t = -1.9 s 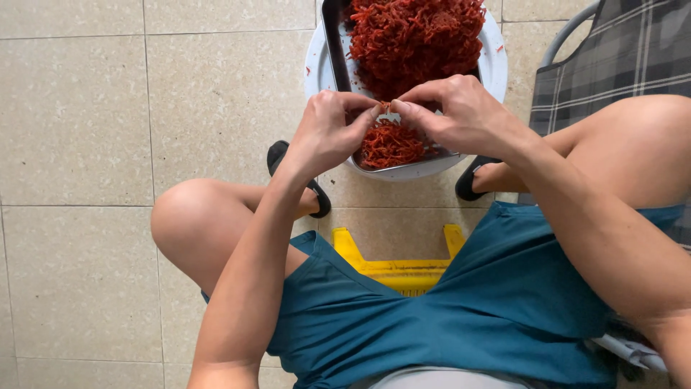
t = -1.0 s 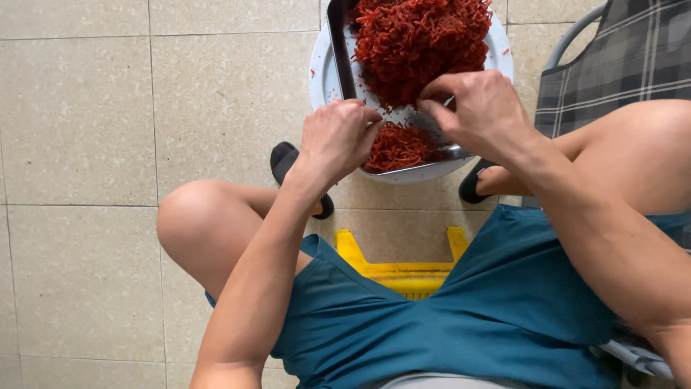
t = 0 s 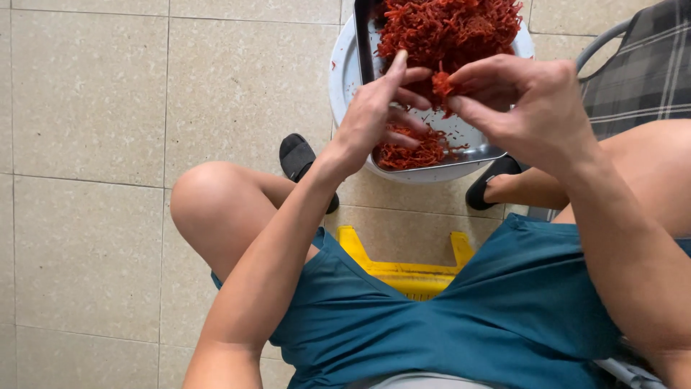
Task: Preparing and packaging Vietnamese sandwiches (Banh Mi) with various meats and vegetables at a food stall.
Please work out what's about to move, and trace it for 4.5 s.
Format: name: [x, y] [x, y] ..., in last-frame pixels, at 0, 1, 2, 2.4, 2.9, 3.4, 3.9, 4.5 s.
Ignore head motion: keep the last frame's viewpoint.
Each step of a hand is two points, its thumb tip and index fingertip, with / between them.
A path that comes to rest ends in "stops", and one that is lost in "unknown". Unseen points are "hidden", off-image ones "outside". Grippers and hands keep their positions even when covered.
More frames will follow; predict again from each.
small clump of red dried meat shreds: [442, 86] [417, 84] hidden hidden hidden hidden hidden hidden
large mass of red dried meat shreds: [448, 32] [448, 32] [406, 116] [388, 147] outside outside outside hidden
left hand: [401, 69]/[428, 77] [401, 83]/[410, 87] [372, 85]/[367, 53] [360, 94]/[347, 67] [384, 233]/[375, 230] outside [370, 388]/[368, 351] [354, 324]/[330, 351]
right hand: [455, 103]/[451, 79] [453, 78]/[451, 86] [381, 171]/[377, 158] [369, 173]/[365, 158] [413, 242]/[411, 236] outside/[487, 365] [507, 325]/[509, 307] [492, 304]/[485, 311]

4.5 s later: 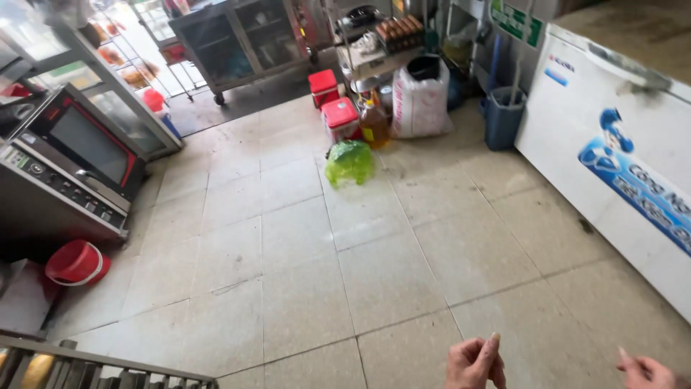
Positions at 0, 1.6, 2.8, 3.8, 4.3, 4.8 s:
left hand: [496, 339]/[495, 366] [151, 75]/[148, 72] outside outside outside outside
right hand: [625, 355]/[627, 366] outside outside outside outside outside

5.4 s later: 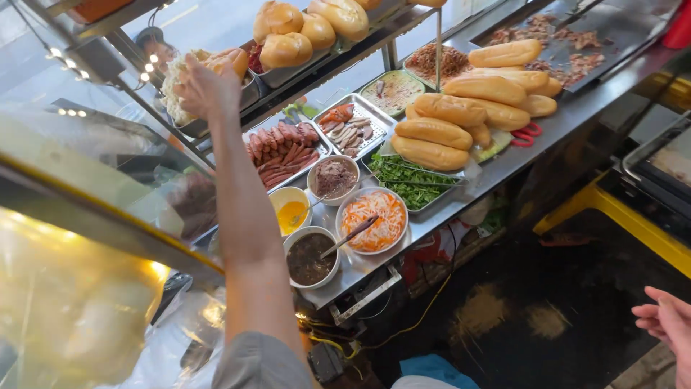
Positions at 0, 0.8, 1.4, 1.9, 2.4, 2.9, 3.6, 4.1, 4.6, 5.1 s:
split baguette sandwich: [225, 65] [212, 105] [459, 144] [506, 138] [466, 216] [431, 229] [424, 212] [414, 221] [415, 193] [407, 199]
metal tongs: [416, 177] [416, 177] [416, 177] [416, 177] [442, 190] [438, 191] [459, 184] [452, 174] [449, 179] [475, 183]
bunch of green herbs: hidden hidden hidden hidden hidden hidden hidden [401, 177] [403, 191] [395, 212]
left hand: [225, 66]/[186, 56] [199, 97]/[220, 107] [470, 205]/[439, 180] [495, 202]/[493, 175] [483, 255]/[440, 255] [455, 260]/[405, 258] [459, 234]/[395, 236] [444, 245]/[391, 242] [450, 215]/[388, 215] [440, 215]/[378, 224]
right hand: [668, 307]/[651, 292] [507, 142]/[493, 144] [475, 190]/[465, 139] [516, 184]/[496, 146] [460, 210]/[446, 191] [456, 201]/[450, 186] [476, 192]/[467, 182] [471, 186]/[462, 175] [468, 195]/[454, 178] [496, 198]/[478, 181]

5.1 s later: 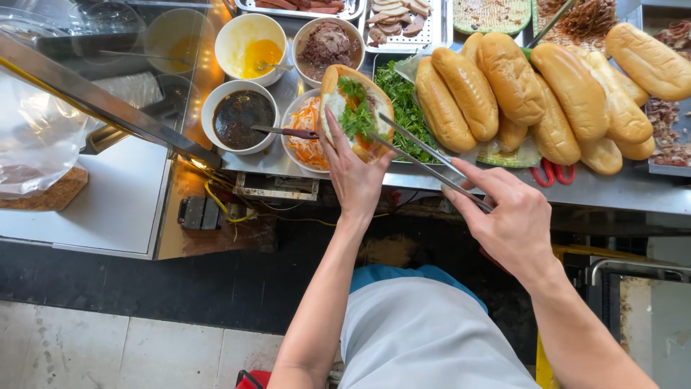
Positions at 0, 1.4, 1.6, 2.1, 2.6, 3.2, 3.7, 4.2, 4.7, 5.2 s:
split baguette sandwich: [356, 113] [411, 133] [413, 134] [424, 140] [428, 145] [435, 149] [437, 152] [444, 124] [394, 48] [383, 14]
metal tongs: [432, 165] [547, 192] [553, 177] [555, 184] [546, 184] [545, 177] [557, 210] [497, 190] outside outside
bunch of green herbs: [355, 110] [412, 135] [414, 135] [424, 140] [428, 145] [435, 149] [438, 152] [441, 134] [390, 54] [381, 22]
cucumber strip: hidden hidden hidden hidden hidden [522, 152] [521, 166] [458, 116] [395, 54] [388, 22]
left hand: [396, 154]/[326, 107] [440, 182]/[380, 119] [439, 183]/[383, 120] [448, 186]/[395, 124] [449, 192]/[400, 130] [453, 199]/[411, 130] [447, 200]/[418, 135] [460, 183]/[418, 111] [415, 82]/[361, 40] [409, 48]/[350, 6]
right hand: [446, 194]/[450, 162] [553, 216]/[557, 199] [558, 206]/[568, 190] [556, 214]/[565, 196] [546, 214]/[553, 195] [547, 200]/[549, 181] [564, 234]/[569, 221] [500, 226]/[512, 204] outside outside

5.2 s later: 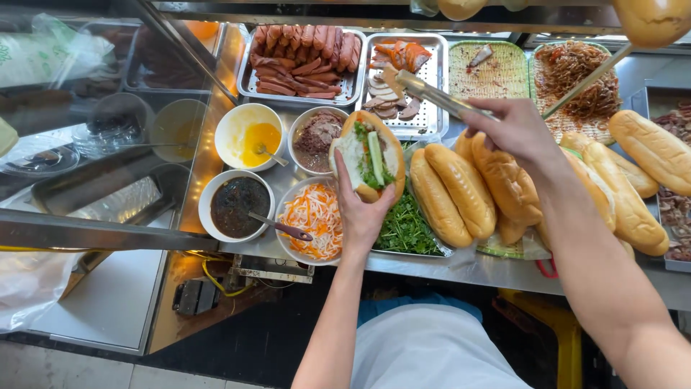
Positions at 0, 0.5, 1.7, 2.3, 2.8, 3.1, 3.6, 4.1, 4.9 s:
split baguette sandwich: [369, 156] [368, 147] [325, 156] [317, 161] [277, 172] [255, 174] [259, 169] [236, 271] [258, 288]
metal tongs: [441, 99] [451, 76] [441, 118] [388, 158] [329, 88] [320, 89] [300, 186] [365, 266] [360, 260]
bunch of green herbs: [368, 162] [371, 162] [336, 175] [320, 182] [282, 188] [270, 180] hidden hidden hidden
pale pork roll slice: [392, 81] [369, 132] [326, 137] [319, 144] [274, 154] [249, 154] [246, 145] [230, 251] [256, 265]
orange-edged pork slice: [391, 54] [402, 53] [328, 160] [315, 162] [274, 173] [252, 172] [247, 221] [243, 272] [263, 290]
brown meat slice: [410, 109] [410, 109] [406, 117] [335, 183] [299, 188] [277, 185] [289, 189] [265, 281] [283, 295]
red sausage strip: hidden hidden hidden hidden [294, 89] [275, 84] [234, 180] [234, 270] [255, 286]
bunch of pickled carrot and daikon: hidden hidden hidden hidden hidden hidden hidden [325, 257] [325, 242]
left hand: [396, 187]/[338, 147] [398, 176]/[334, 140] [356, 185]/[293, 152] [351, 197]/[285, 157] [315, 194]/[246, 167] [267, 190]/[226, 171] [278, 210]/[231, 175] [257, 306]/[199, 280] [269, 321]/[222, 283]
right hand: [466, 120]/[468, 103] [459, 98]/[468, 83] [460, 126]/[456, 113] [427, 163]/[409, 150] [350, 99]/[338, 82] [339, 99]/[337, 88] [324, 219]/[323, 187] [388, 290]/[383, 263] [378, 283]/[374, 262]

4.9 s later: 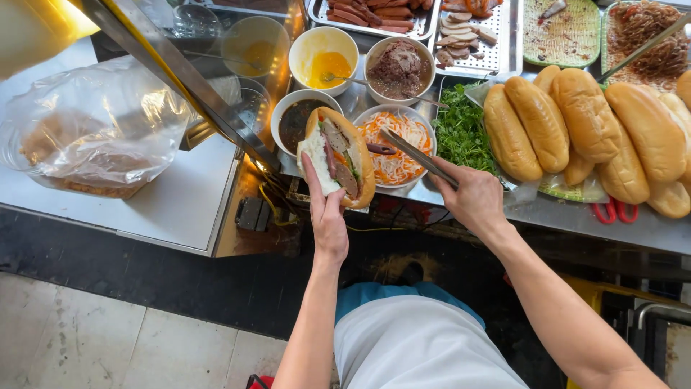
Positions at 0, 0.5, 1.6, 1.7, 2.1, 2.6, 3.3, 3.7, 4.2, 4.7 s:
split baguette sandwich: [336, 157] [360, 140] [355, 117] [360, 123] [356, 137] [361, 138] [337, 149] [355, 144] [434, 171] [676, 373]
metal tongs: [421, 158] [451, 162] [415, 154] [412, 146] [436, 130] [416, 156] [431, 152] [415, 158] hidden hidden
pale pork roll slice: [336, 136] [362, 120] hidden hidden hidden hidden hidden hidden hidden hidden
orange-edged pork slice: [340, 159] [363, 141] hidden hidden hidden hidden hidden hidden hidden hidden
brown meat slice: [345, 179] [364, 163] hidden hidden hidden hidden hidden hidden hidden hidden
red sausage strip: [329, 159] [351, 140] [351, 121] [350, 119] [347, 131] hidden hidden hidden hidden hidden
bunch of pickled carrot and daikon: [389, 138] [413, 125] [359, 123] [361, 131] [360, 146] [363, 148] [341, 158] [358, 155] [423, 180] [649, 368]
left hand: [343, 188]/[302, 149] [358, 171]/[326, 128] [360, 159]/[329, 110] [366, 166]/[334, 118] [361, 183]/[331, 131] [363, 185]/[335, 134] [340, 198]/[308, 146] [355, 189]/[325, 140] [414, 205]/[398, 148] outside/[671, 337]
right hand: [436, 180]/[434, 161] [462, 191]/[464, 167] [437, 189]/[441, 154] [432, 179]/[436, 151] [455, 172]/[464, 137] [438, 188]/[441, 158] [442, 181]/[452, 158] [423, 195]/[435, 165] [458, 175]/[477, 162] [547, 369]/[539, 359]

